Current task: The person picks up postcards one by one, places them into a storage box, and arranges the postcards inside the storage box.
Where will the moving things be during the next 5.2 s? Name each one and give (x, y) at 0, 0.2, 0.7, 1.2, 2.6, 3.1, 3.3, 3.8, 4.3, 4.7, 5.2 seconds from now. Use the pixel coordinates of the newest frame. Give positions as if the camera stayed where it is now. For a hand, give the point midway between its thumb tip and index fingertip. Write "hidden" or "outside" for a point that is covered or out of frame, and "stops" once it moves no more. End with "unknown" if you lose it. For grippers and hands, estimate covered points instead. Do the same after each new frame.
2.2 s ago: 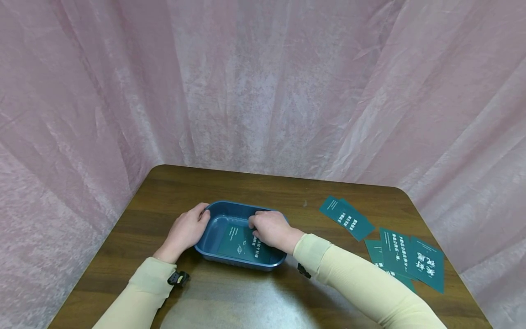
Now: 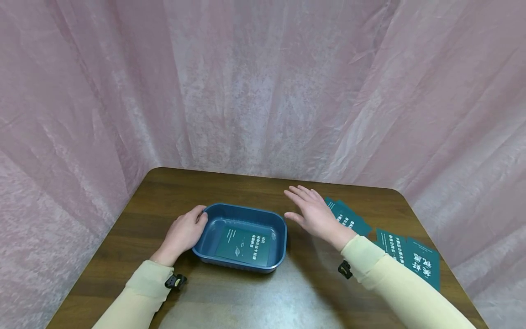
right hand: (283, 203) (292, 202) (309, 200) (322, 204) (334, 212) (338, 216) (338, 216) stops

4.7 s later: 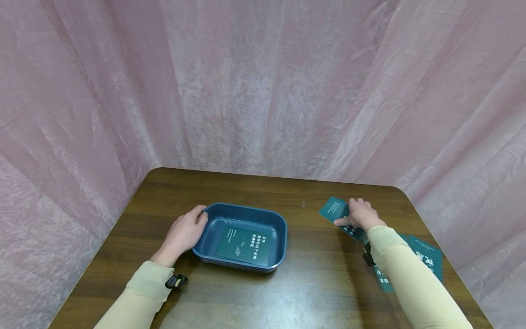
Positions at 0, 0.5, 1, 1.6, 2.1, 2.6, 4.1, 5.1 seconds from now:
teal postcard with three lines of white text: (345, 218) (343, 216) (341, 218) (336, 217) (325, 210) (312, 207) (257, 228) (246, 245)
right hand: (341, 213) (339, 211) (340, 208) (333, 206) (324, 199) (312, 196) (255, 214) (242, 230)

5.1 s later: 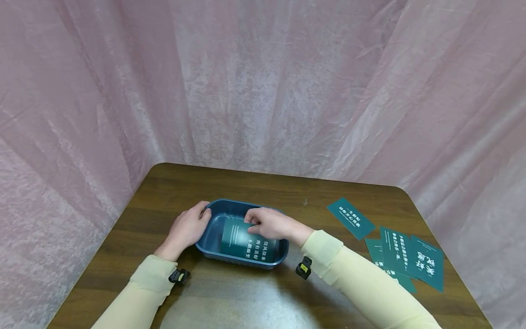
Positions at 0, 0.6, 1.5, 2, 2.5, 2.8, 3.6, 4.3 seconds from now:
right hand: (245, 227) (247, 229) (240, 227) (224, 241) (225, 245) (225, 245) (225, 246) (235, 220)

